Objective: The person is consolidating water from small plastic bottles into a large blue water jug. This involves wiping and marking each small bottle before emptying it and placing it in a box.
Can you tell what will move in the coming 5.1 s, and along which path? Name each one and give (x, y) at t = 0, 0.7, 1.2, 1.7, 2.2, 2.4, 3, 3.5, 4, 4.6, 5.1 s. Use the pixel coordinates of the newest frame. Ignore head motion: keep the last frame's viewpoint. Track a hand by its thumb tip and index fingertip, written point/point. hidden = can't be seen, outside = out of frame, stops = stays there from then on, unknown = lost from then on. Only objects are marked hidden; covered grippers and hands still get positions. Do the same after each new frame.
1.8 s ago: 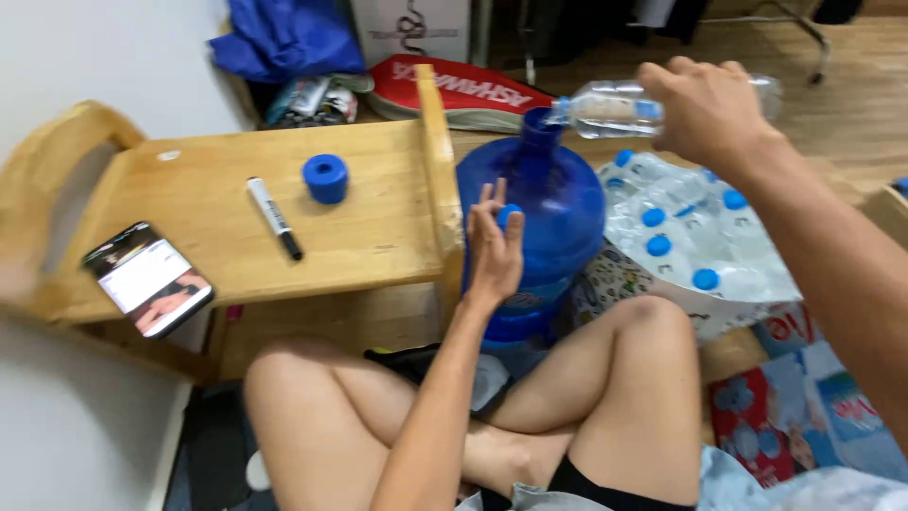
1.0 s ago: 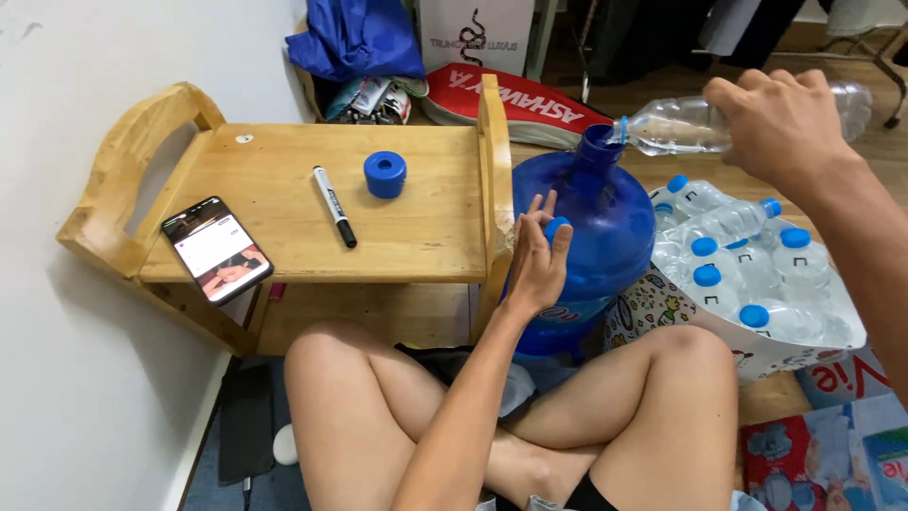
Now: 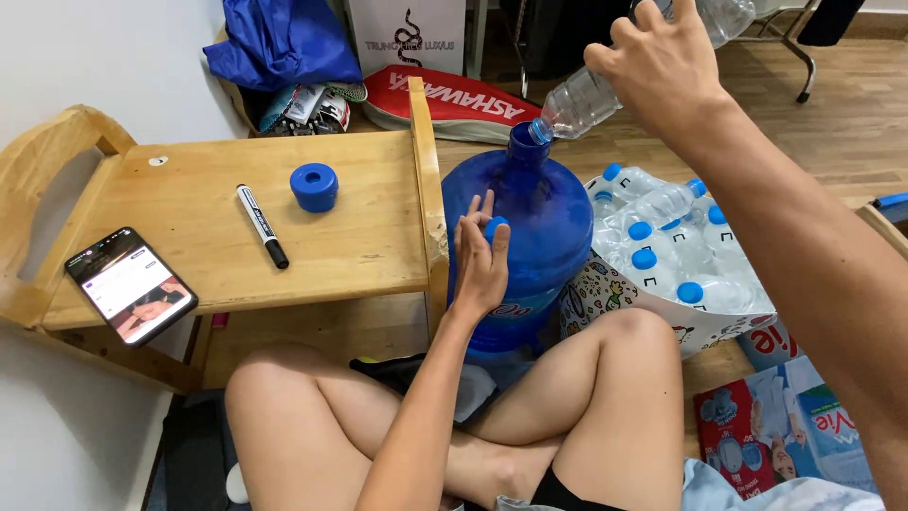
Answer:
empty clear plastic bottle: (645, 64) (656, 81) (601, 153) (537, 330) (457, 357) (446, 356) (484, 386) (712, 434) outside outside outside
small blue bottle cap: (495, 229) (496, 227) (499, 222) (502, 264) (412, 320) (396, 322) (444, 318) (747, 331) outside outside outside
blue LaVie box with red-edged flap: (783, 429) (783, 429) (783, 429) (783, 429) (783, 429) (783, 429) (783, 429) (783, 429) (783, 429) outside outside
left hand: (502, 228)/(497, 227) (502, 227)/(497, 229) (500, 217)/(501, 219) (488, 281)/(503, 251) (407, 327)/(420, 300) (395, 331)/(399, 309) (438, 321)/(465, 298) (746, 325)/(765, 336) (888, 379)/(887, 343) (880, 475)/outside (855, 503)/outside
right hand: (624, 71)/(598, 55) (654, 87)/(632, 73) (581, 195)/(612, 149) (506, 380)/(524, 307) (455, 402)/(468, 340) (448, 400)/(463, 338) (466, 445)/(459, 376) outside/(672, 456) outside outside outside

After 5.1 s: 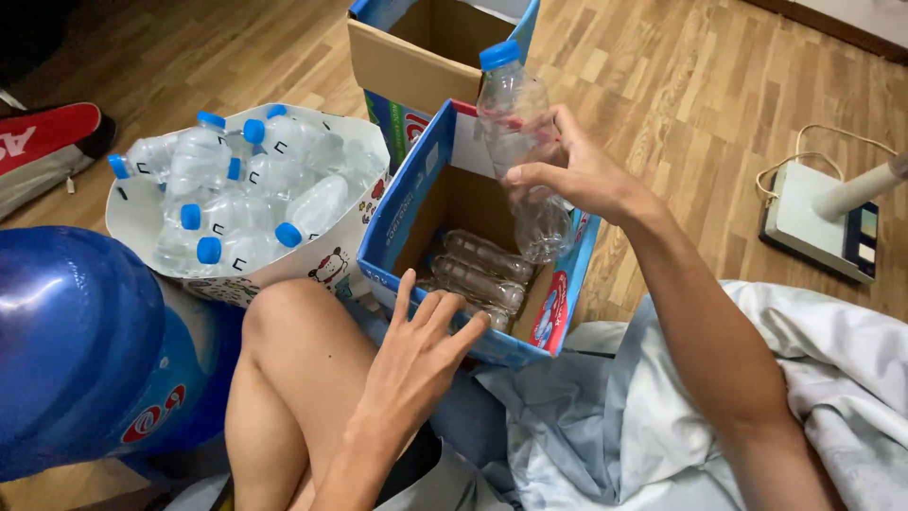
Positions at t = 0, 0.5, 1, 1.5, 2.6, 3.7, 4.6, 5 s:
empty clear plastic bottle: (525, 159) (454, 20) outside (420, 9) (464, 26) hidden hidden hidden
small blue bottle cap: (501, 57) outside outside outside outside hidden hidden hidden
blue LaVie box with red-edged flap: (482, 238) (490, 244) (488, 260) stops
left hand: (460, 330)/(481, 322) (471, 326)/(475, 310) (361, 267)/(356, 231) (339, 282)/(335, 247) (294, 288)/(292, 255) (280, 301)/(279, 267) (142, 460)/(131, 426) (95, 506)/(82, 470)
right hand: (508, 175)/(519, 137) (448, 29)/(447, 46) outside (408, 23)/(437, 2) (445, 6)/outside (417, 69)/(415, 73) (342, 208)/(288, 199) (303, 207)/(263, 170)

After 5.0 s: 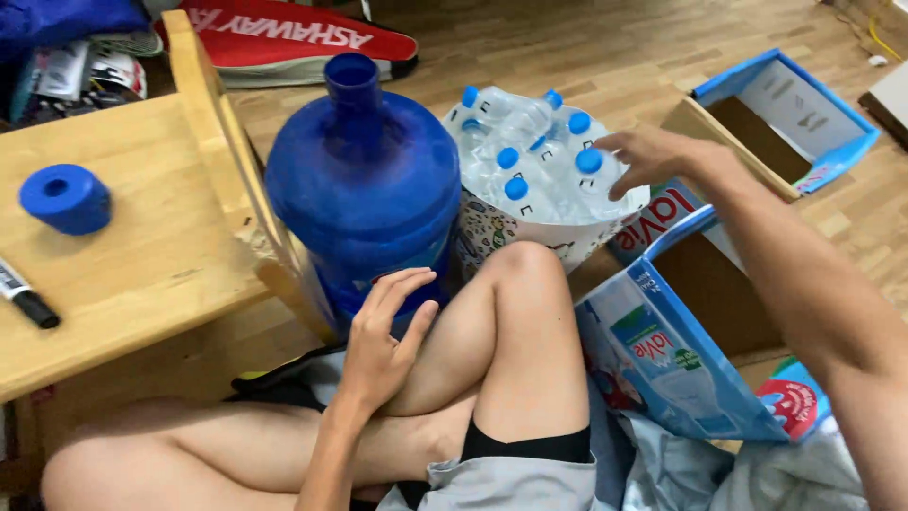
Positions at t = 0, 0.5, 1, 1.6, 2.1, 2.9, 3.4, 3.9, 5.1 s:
filled water bottle with blue cap: (599, 185) (465, 250) outside (262, 433) (293, 422) (313, 412) (312, 427) (313, 429) (323, 437)
yellow and grey cloth: (305, 378) (305, 378) (305, 378) (345, 372) (340, 368) (337, 389) (364, 370) (356, 380) (365, 412)
left hand: (432, 303)/(436, 276) (469, 349)/(399, 239) outside/(167, 436) (292, 429)/(279, 391) (323, 404)/(287, 379) (359, 417)/(288, 367) (344, 417)/(289, 374) (344, 421)/(295, 379) (348, 429)/(304, 374)
right hand: (609, 195)/(587, 153) (497, 262)/(447, 230) outside/(130, 471) (374, 405)/(367, 397) (345, 344)/(340, 327) (309, 404)/(315, 351) (363, 344)/(358, 324) (338, 351)/(347, 331) (316, 392)/(316, 387)

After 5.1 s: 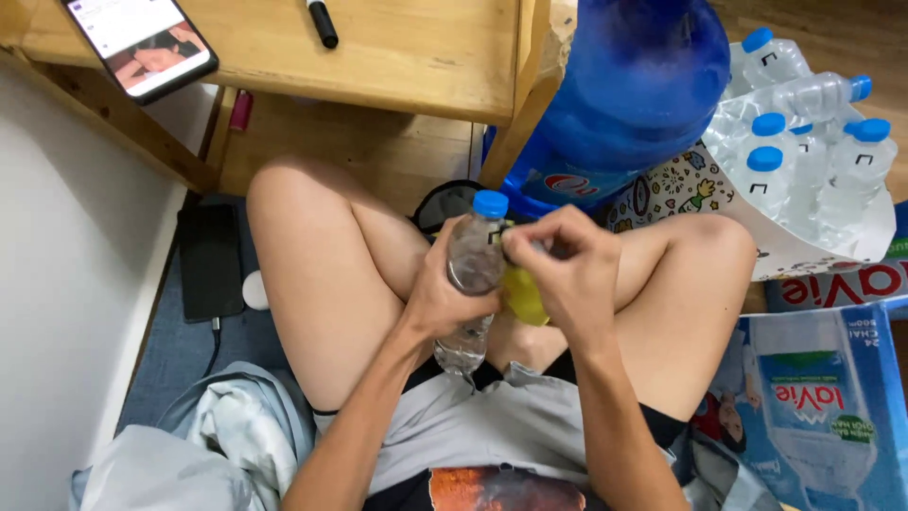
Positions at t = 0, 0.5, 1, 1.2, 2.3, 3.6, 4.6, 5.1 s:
yellow and grey cloth: (525, 284) (556, 273) (579, 319) (536, 302) (527, 302) (533, 316) stops
right hand: (506, 238)/(512, 233) (578, 286)/(589, 233) (560, 254)/(558, 236) (523, 242)/(531, 221) (491, 252)/(501, 225) (542, 243)/(539, 225) (507, 243)/(513, 238) (525, 234)/(530, 229)

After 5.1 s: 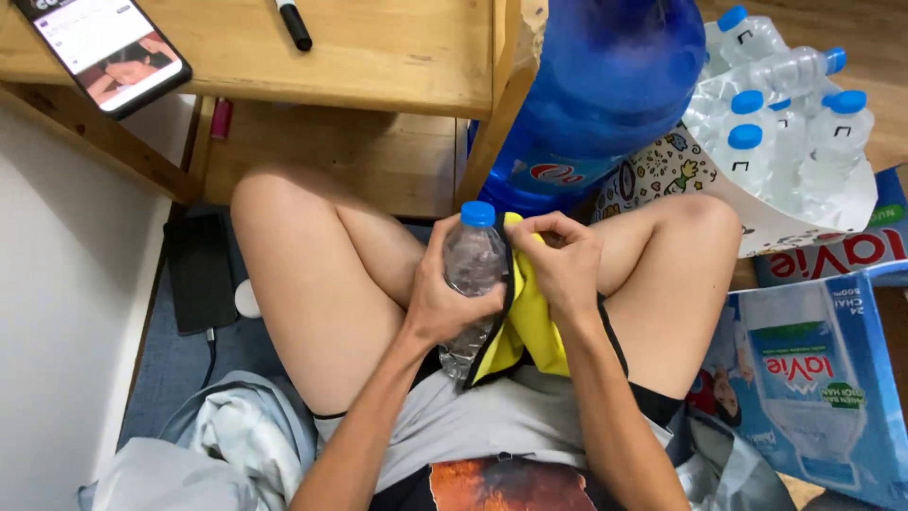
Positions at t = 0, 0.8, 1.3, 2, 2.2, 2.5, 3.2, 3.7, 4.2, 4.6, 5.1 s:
filled water bottle with blue cap: (471, 288) (472, 290) (469, 285) (465, 283) (471, 297) (452, 268) (419, 245) (398, 254) (408, 246) (408, 251) (423, 268)
yellow and grey cloth: (531, 312) (537, 322) (536, 318) (555, 324) (551, 330) (558, 331) (551, 323) (497, 279) (495, 286) (492, 286) (488, 276)
left hand: (498, 290)/(472, 220) (498, 296)/(476, 221) (503, 290)/(478, 215) (504, 290)/(475, 223) (467, 255)/(471, 214) (410, 212)/(448, 212) (352, 206)/(424, 194) (412, 201)/(411, 162) (396, 210)/(391, 166) (376, 206)/(405, 173) (403, 209)/(413, 167)
right hand: (512, 231)/(517, 226) (506, 245)/(507, 236) (499, 239)/(498, 229) (480, 262)/(481, 253) (487, 247)/(488, 238) (455, 303)/(454, 297) (478, 317)/(474, 316) (382, 262)/(371, 184) (383, 305)/(398, 193) (411, 319)/(424, 209) (392, 315)/(405, 196)

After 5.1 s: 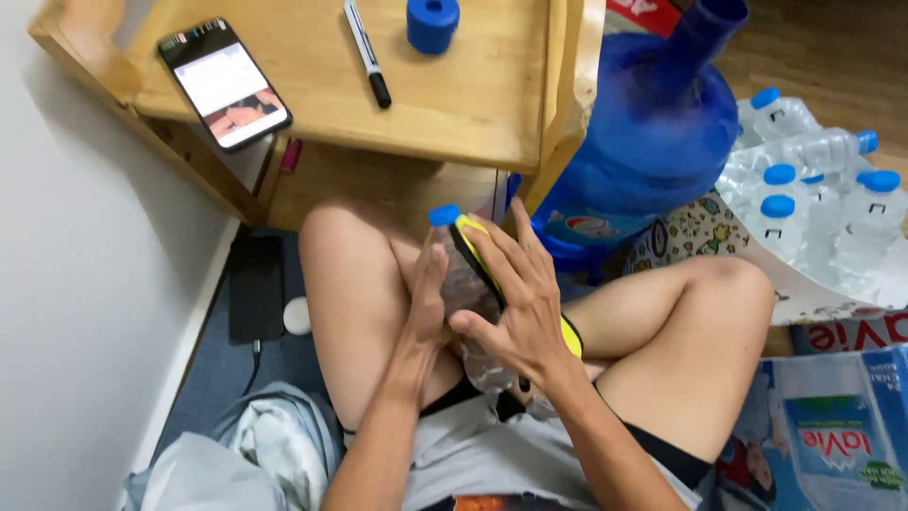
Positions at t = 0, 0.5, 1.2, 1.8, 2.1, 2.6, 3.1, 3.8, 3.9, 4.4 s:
filled water bottle with blue cap: (468, 298) (438, 287) (425, 283) (451, 308) (478, 282) (432, 245) (448, 278) (413, 274) (422, 275) (439, 280)
yellow and grey cloth: (532, 309) (518, 308) (503, 304) (521, 316) (520, 271) (510, 306) (515, 287) (501, 328) (503, 332) (508, 299)
left hand: (457, 242)/(467, 207) (399, 241)/(453, 213) (391, 238)/(437, 216) (423, 259)/(459, 204) (425, 251)/(450, 212) (426, 244)/(421, 206) (426, 262)/(461, 230) (375, 258)/(425, 207) (384, 259)/(446, 210) (401, 268)/(449, 240)
right hand: (442, 335)/(462, 231) (437, 370)/(436, 251) (426, 363)/(437, 236) (434, 327)/(465, 228) (456, 285)/(510, 203) (423, 347)/(440, 245) (438, 312)/(451, 197) (433, 483)/(436, 333) (432, 480)/(436, 332) (445, 319)/(454, 204)

